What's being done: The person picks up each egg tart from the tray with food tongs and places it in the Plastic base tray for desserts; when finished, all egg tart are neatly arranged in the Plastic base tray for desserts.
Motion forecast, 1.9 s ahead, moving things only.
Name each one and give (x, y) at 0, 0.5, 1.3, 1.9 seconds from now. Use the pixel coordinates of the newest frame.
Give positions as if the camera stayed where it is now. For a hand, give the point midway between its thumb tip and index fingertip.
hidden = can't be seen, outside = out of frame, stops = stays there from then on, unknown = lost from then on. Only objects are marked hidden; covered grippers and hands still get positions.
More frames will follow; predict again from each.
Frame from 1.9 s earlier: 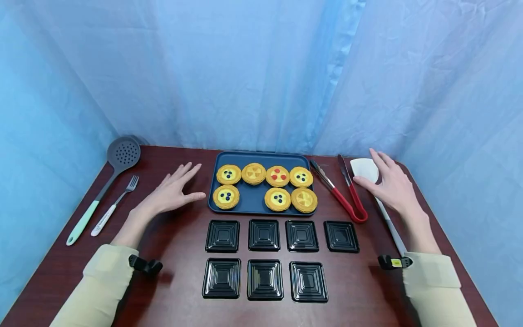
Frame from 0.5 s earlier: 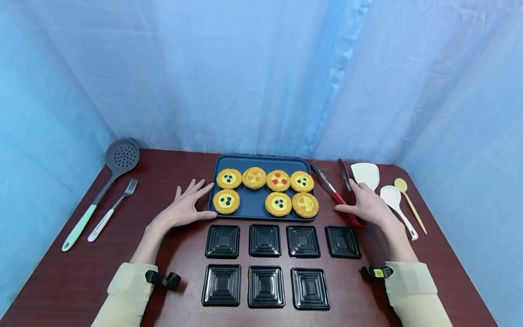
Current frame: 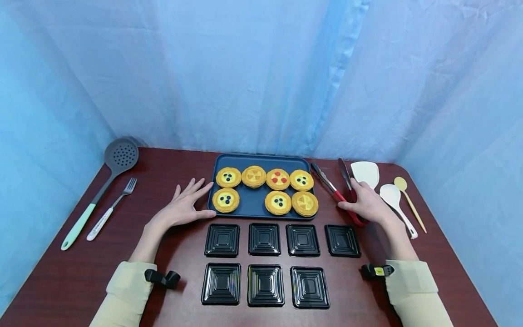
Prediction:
red-handled metal food tongs: (342, 191) (350, 186) (344, 172) (299, 162)
right hand: (347, 189) (357, 187) (349, 173) (302, 167)

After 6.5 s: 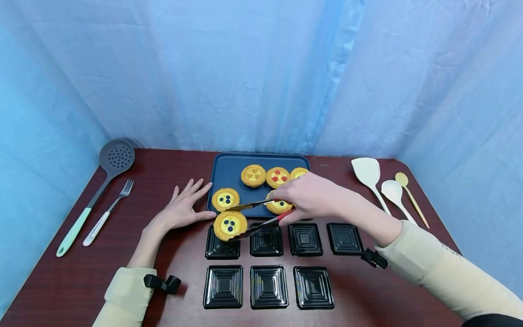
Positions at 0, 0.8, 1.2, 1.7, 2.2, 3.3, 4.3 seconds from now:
red-handled metal food tongs: (272, 211) (264, 219) (264, 220) (264, 220) (264, 220) (264, 220) (280, 202)
egg tart with three blueberries: (230, 225) (223, 237) stops
right hand: (279, 214) (271, 221) (269, 222) (269, 223) (269, 222) (270, 223) (283, 204)

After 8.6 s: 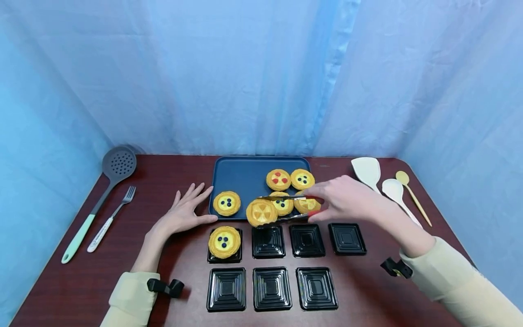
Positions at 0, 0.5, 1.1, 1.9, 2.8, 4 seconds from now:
red-handled metal food tongs: (305, 205) (315, 225) (312, 226) (312, 227) (312, 227) hidden
egg tart with yellow fruit pieces: (261, 213) (270, 233) stops
right hand: (309, 210) (317, 227) stops

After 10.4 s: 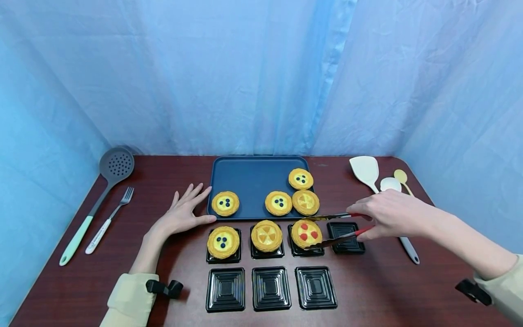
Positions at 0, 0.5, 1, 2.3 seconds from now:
red-handled metal food tongs: (353, 224) (353, 225) (353, 225) (339, 168)
right hand: (355, 227) (354, 227) (355, 227) (340, 173)

